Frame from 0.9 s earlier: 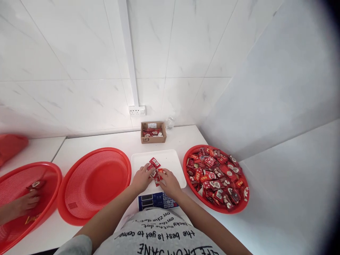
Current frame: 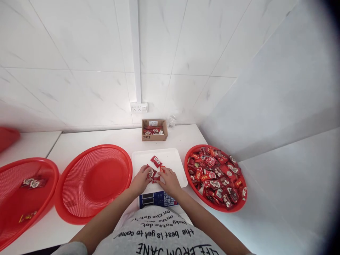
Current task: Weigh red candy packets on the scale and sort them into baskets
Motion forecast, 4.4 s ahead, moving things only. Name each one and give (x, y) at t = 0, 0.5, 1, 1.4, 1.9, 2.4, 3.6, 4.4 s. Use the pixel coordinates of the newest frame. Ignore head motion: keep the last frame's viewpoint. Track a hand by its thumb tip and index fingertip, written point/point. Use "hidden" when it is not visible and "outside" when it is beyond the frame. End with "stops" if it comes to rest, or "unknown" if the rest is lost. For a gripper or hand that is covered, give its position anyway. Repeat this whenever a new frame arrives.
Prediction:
left hand: (149, 179)/(152, 169) (151, 178)/(153, 166) (150, 177)/(151, 172) (150, 173)/(150, 168) (152, 175)/(153, 165) (154, 178)/(154, 167) (159, 171)/(160, 167) (150, 160)/(158, 164)
right hand: (158, 181)/(157, 174) (159, 180)/(158, 174) (165, 174)/(161, 172) (162, 175)/(162, 170) (162, 175)/(160, 167) (165, 174)/(162, 168) (160, 173)/(158, 164) (150, 181)/(149, 165)

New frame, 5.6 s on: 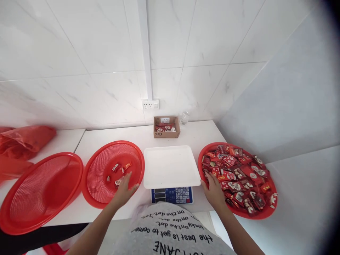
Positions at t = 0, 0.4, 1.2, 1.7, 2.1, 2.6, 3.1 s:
right hand: (202, 180)/(204, 172) (202, 180)/(203, 173) (209, 179)/(206, 174) (208, 175)/(203, 172) (224, 188)/(220, 179) (223, 187)/(217, 180) (218, 176)/(212, 169)

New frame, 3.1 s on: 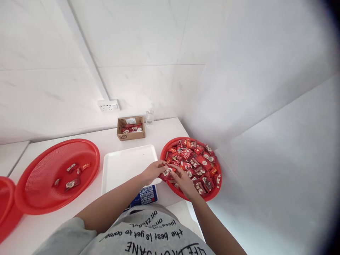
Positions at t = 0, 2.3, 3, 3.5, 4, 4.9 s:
red plastic mesh basket: (58, 176) (58, 176) (58, 176) outside outside outside
red plastic mesh basket: (6, 200) (45, 164) (55, 179) (60, 178) stops
bunch of red candy packets: (168, 172) (127, 172) (127, 171) (126, 172) (129, 171) (131, 171)
left hand: (169, 166)/(168, 167) (47, 190)/(46, 182) (58, 210)/(65, 203) unknown
right hand: (172, 171)/(169, 165) (132, 178)/(134, 169) (135, 173)/(135, 165) (123, 181)/(122, 173) (129, 179)/(125, 172) (134, 178)/(132, 173)

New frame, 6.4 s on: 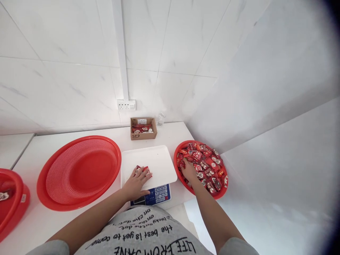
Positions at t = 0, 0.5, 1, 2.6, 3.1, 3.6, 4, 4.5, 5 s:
red-orange candy packet: hidden hidden hidden hidden hidden hidden hidden (160, 170) (150, 172)
left hand: (149, 193)/(152, 175) (149, 194)/(152, 175) (147, 194)/(151, 176) (143, 185)/(144, 173) (137, 188)/(139, 177) (137, 190)/(138, 180) unknown
right hand: (182, 166)/(182, 159) (181, 162)/(179, 160) (184, 154)/(182, 155) unknown

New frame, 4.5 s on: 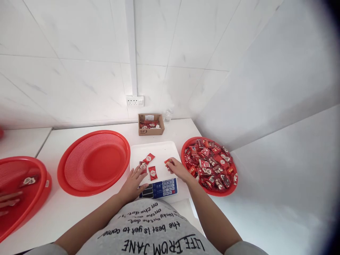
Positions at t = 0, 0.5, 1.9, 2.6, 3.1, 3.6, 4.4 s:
bunch of red candy packets: (148, 165) (148, 165) (154, 158) (157, 161) (153, 163) (148, 158) (148, 163)
red-orange candy packet: (168, 164) (158, 166) (158, 160) (160, 168) (159, 164) (155, 158) hidden
left hand: (147, 184)/(148, 175) (147, 184)/(148, 174) (158, 165)/(155, 155) (161, 171)/(159, 161) (156, 174)/(157, 160) (159, 165)/(155, 156) (156, 176)/(157, 162)
right hand: (167, 162)/(166, 164) (167, 162)/(166, 163) (190, 170)/(186, 166) stops

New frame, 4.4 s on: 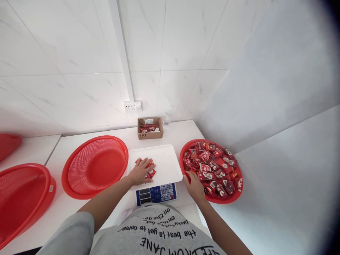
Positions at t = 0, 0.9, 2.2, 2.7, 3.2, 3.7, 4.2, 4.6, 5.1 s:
bunch of red candy packets: (144, 168) (129, 150) (110, 164) stops
red and cream candy packet: hidden hidden hidden hidden hidden (168, 166) (156, 179) (150, 180) (145, 173)
left hand: (152, 181)/(155, 166) (134, 150)/(131, 148) (119, 164)/(117, 159) (113, 176)/(112, 173) (126, 172)/(126, 167) (149, 179)/(151, 169) (152, 184)/(158, 178) (148, 188)/(152, 179) (142, 174)/(146, 172)
right hand: (185, 175)/(185, 171) (185, 176)/(185, 172) (185, 175)/(185, 171) (189, 170)/(188, 164) (192, 166)/(189, 164) (176, 166)/(174, 161) (188, 172)/(188, 165) (191, 170)/(189, 166) (179, 164)/(179, 160)

